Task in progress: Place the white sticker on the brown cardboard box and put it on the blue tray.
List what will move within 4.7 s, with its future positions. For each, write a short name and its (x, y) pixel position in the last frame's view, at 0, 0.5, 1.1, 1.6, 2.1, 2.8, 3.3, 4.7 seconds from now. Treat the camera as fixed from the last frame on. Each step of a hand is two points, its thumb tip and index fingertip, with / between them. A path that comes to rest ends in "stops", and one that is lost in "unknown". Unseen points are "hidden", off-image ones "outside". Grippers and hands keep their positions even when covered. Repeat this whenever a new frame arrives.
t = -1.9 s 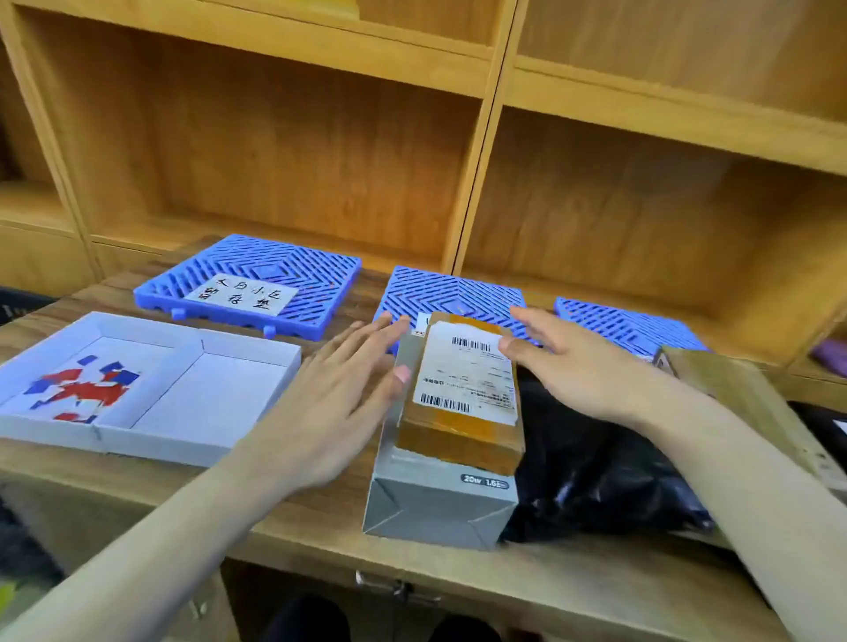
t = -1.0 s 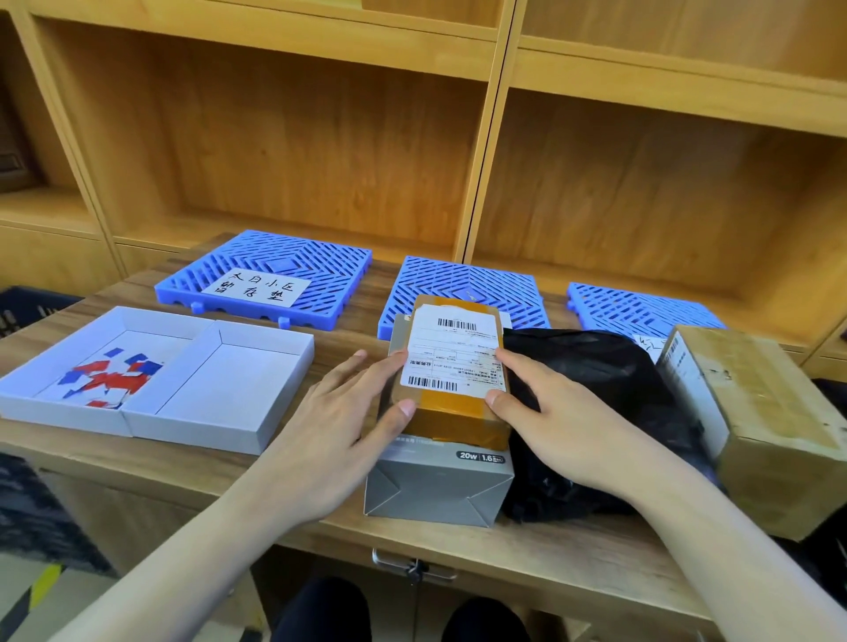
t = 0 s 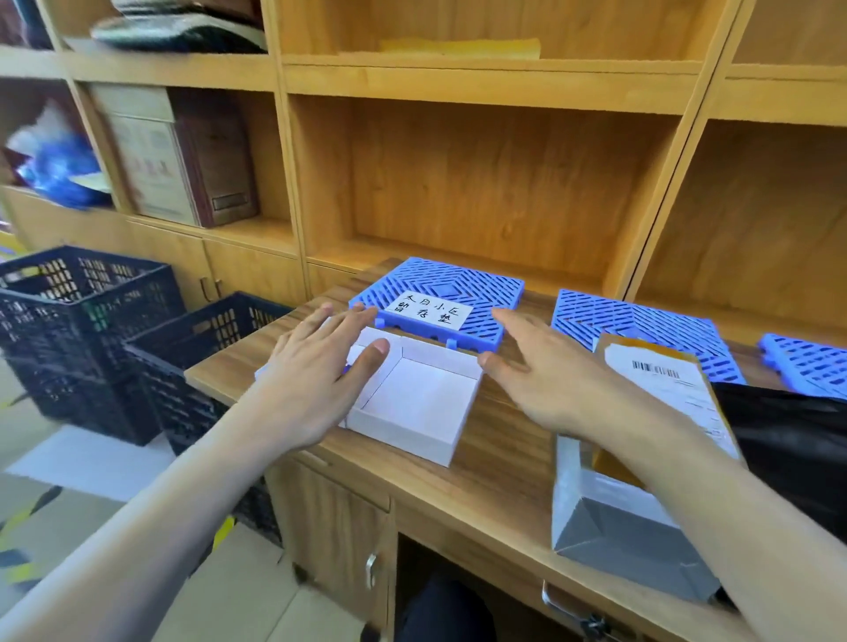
white sticker: hidden hidden hidden hidden (370, 341) (406, 349) (431, 364) (439, 371)
left hand: (384, 337)/(374, 306) (315, 337)/(313, 316) (306, 343)/(313, 327) (322, 351)/(322, 333) (323, 344)/(326, 331) (395, 348)/(405, 349) (424, 364)/(431, 371) (426, 374)/(436, 378)
right hand: (473, 345)/(485, 297) (377, 326)/(377, 323) (385, 348)/(387, 330) (381, 349)/(385, 332) (365, 343)/(367, 341) (412, 348)/(416, 345) (434, 367)/(439, 361) (449, 370)/(450, 359)

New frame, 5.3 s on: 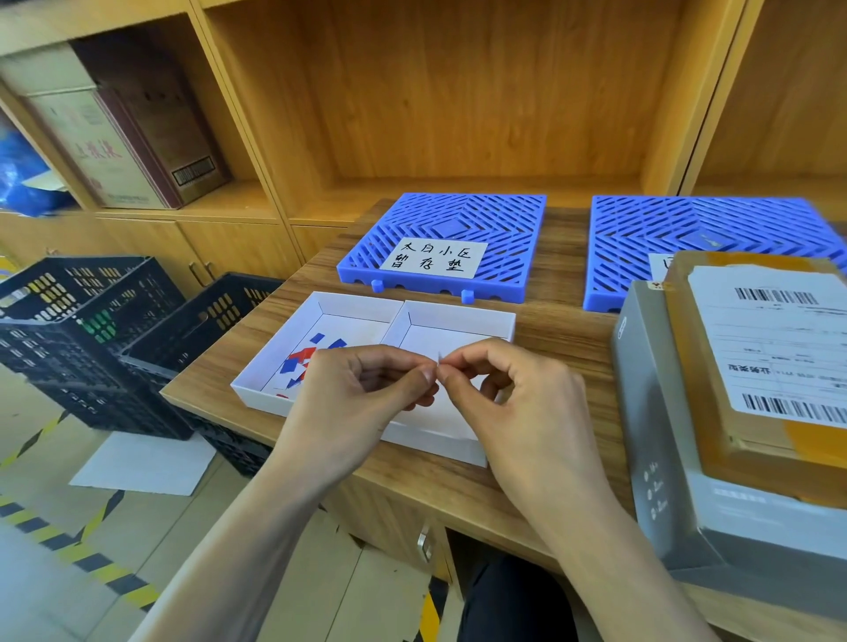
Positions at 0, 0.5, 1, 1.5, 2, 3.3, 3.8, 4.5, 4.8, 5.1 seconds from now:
small brown cardboard box: (764, 364) (764, 364) (764, 364) (764, 364) (764, 364) (785, 363) (789, 368) (795, 370) (783, 360) (696, 261)
white sticker: (438, 363) (451, 363) (465, 364) (481, 375) (667, 472) (840, 487) (841, 490) (845, 487) (843, 481) (737, 355)
left hand: (427, 371)/(437, 371) (416, 357)/(418, 368) (448, 355)/(465, 357) (454, 372)/(488, 391) (660, 480)/(700, 495) (755, 472)/(770, 405) (759, 472)/(772, 407) (755, 431)/(733, 367) (746, 404)/(716, 362) (625, 292)/(662, 278)
right hand: (444, 368)/(444, 371) (472, 362)/(471, 371) (473, 367)/(477, 370) (490, 384)/(497, 367) (694, 493)/(712, 482) outside outside outside outside (841, 289)/(818, 289)

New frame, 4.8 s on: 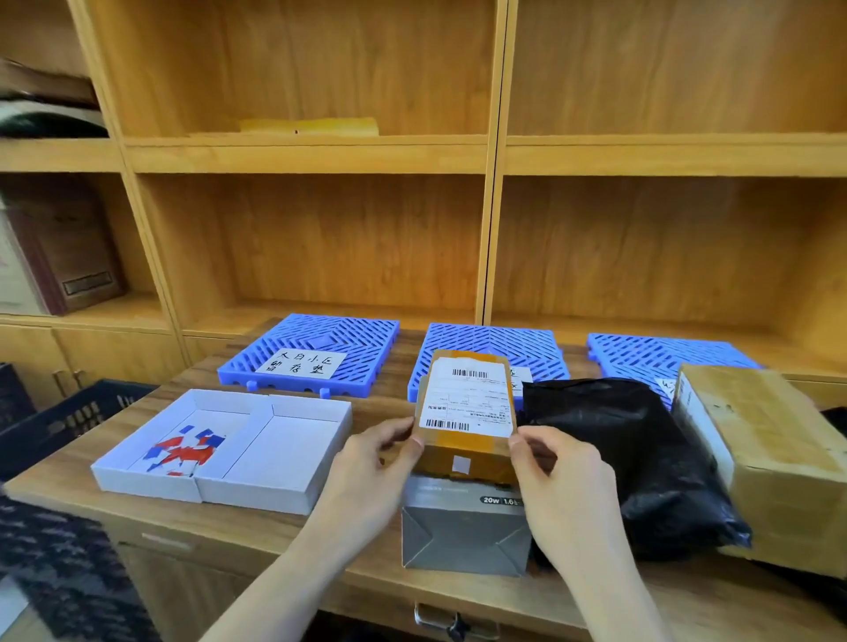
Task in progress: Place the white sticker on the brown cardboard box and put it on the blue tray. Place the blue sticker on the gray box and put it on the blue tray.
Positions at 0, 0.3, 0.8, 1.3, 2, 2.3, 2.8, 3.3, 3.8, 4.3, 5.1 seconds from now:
small brown cardboard box: (464, 413) (419, 361) (320, 306) (294, 316) (292, 327) stops
white sticker: (461, 465) (409, 402) (306, 326) (280, 333) (274, 343) stops
left hand: (420, 429)/(421, 412) (368, 373)/(377, 364) (275, 308)/(277, 305) (259, 317)/(262, 316) (251, 329)/(256, 325) (249, 315)/(252, 309) (306, 310)/(306, 293) (380, 311)/(378, 297) (420, 376)/(422, 355) (403, 435)/(410, 403) (297, 395)/(304, 373)
right hand: (516, 429)/(515, 421) (456, 370)/(451, 371) (342, 301)/(341, 316) (309, 316)/(308, 328) (301, 328)/(303, 335) (302, 320)/(303, 329) (344, 328)/(356, 312) (436, 333)/(446, 309) (472, 383)/(477, 363) (470, 414)/(463, 417) (370, 381)/(370, 377)

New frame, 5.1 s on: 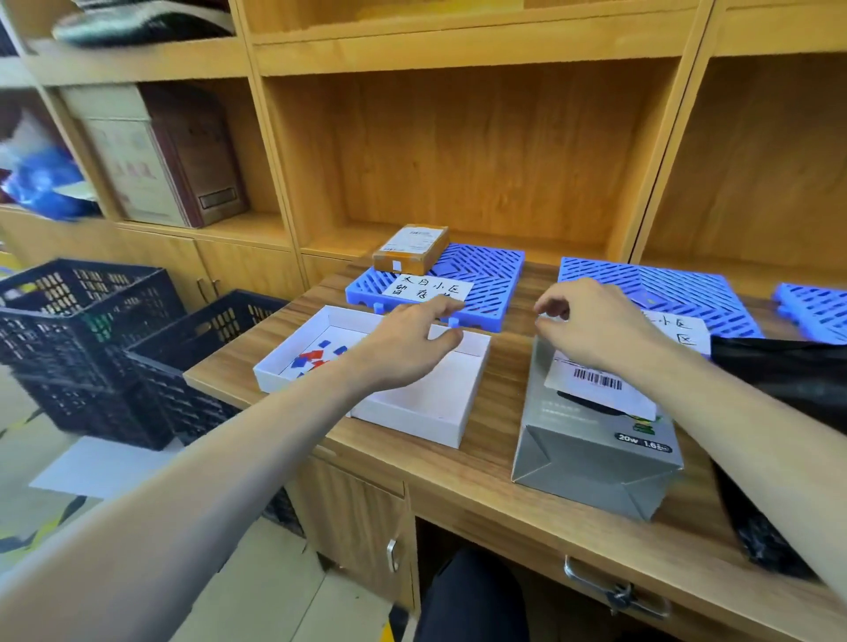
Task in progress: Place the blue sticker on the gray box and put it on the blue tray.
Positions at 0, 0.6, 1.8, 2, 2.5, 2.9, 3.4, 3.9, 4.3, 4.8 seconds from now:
blue sticker: hidden hidden (345, 348) (352, 340) (399, 331) (434, 323) (457, 322) (463, 332) (464, 329) (458, 333)
left hand: (454, 324)/(456, 301) (317, 314)/(322, 296) (307, 329)/(322, 318) (326, 325)/(341, 319) (391, 326)/(397, 330) (422, 319)/(432, 324) (451, 321)/(459, 326) (456, 329)/(462, 331) (456, 332)/(466, 336) (450, 339)/(457, 342)
right hand: (534, 317)/(529, 312) (390, 311)/(391, 308) (346, 348)/(346, 341) (351, 341)/(348, 334) (403, 331)/(402, 325) (435, 321)/(439, 317) (462, 318)/(459, 314) (465, 318)/(458, 321) (469, 318)/(465, 317) (456, 341)/(460, 338)

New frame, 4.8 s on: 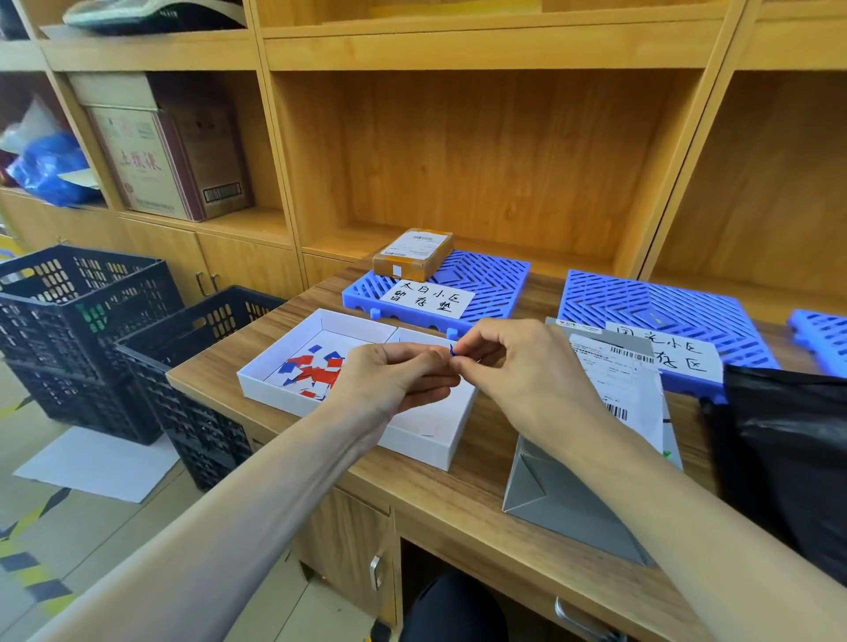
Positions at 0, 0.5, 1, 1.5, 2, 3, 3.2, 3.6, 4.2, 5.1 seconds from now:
blue sticker: (454, 349) (453, 367) (478, 345) (468, 353) (491, 359) (595, 487) (599, 524) (594, 546) (595, 508) (597, 503)
left hand: (445, 355)/(452, 358) (439, 368)/(449, 367) (414, 374)/(419, 374) (455, 346)/(469, 355) (481, 355)/(498, 355) (579, 480)/(605, 473) (590, 510)/(597, 488) (595, 539)/(590, 520) (546, 483)/(554, 440) (548, 476)/(567, 452)
right hand: (450, 358)/(456, 355) (450, 370)/(461, 371) (477, 357)/(489, 363) (467, 366)/(476, 367) (503, 355)/(510, 356) (604, 487)/(620, 485) (605, 522)/(621, 515) (603, 544)/(613, 554) (600, 513)/(607, 514) (610, 501)/(648, 524)

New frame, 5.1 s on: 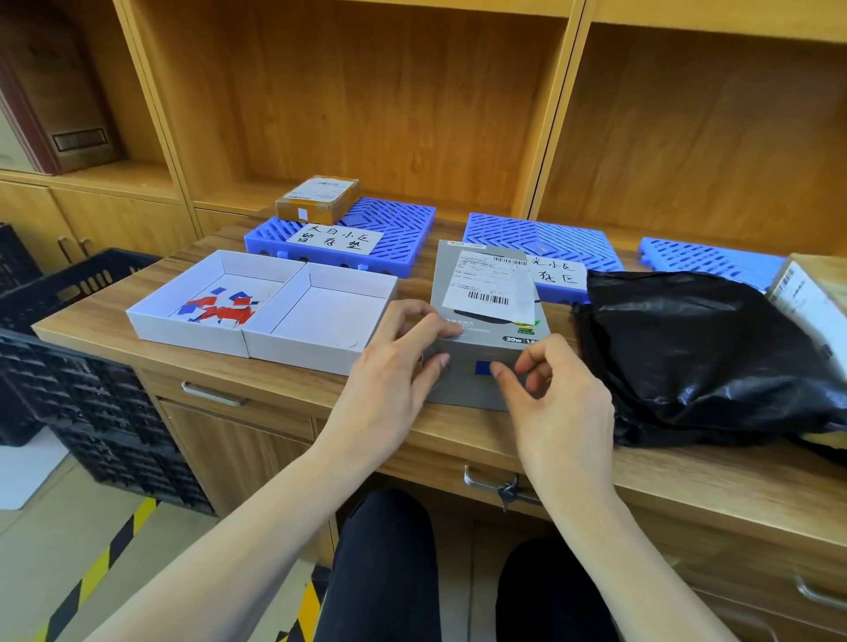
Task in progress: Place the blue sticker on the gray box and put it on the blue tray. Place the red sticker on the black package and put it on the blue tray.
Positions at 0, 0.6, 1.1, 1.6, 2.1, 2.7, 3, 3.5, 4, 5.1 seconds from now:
gray box: (486, 322) (488, 316) (487, 316) (503, 199) (507, 206) (503, 208) (504, 207) (503, 204) (515, 191) (530, 197)
blue sticker: (484, 368) (485, 368) (483, 370) (499, 238) (504, 236) (500, 237) (501, 236) (500, 232) (506, 224) (506, 224)
left hand: (445, 354)/(459, 331) (446, 355)/(460, 327) (433, 309)/(434, 296) (452, 189)/(461, 185) (470, 201)/(470, 201) (468, 204)/(465, 207) (470, 202)/(469, 205) (469, 198)/(470, 201) (480, 186)/(481, 189) (620, 318)/(617, 313)
right hand: (494, 365)/(521, 374) (495, 366)/(526, 357) (536, 319)/(530, 312) (546, 203)/(542, 227) (545, 210)/(539, 215) (540, 207)/(531, 213) (542, 207)/(535, 215) (540, 202)/(533, 207) (583, 198)/(572, 203) (737, 302)/(731, 280)

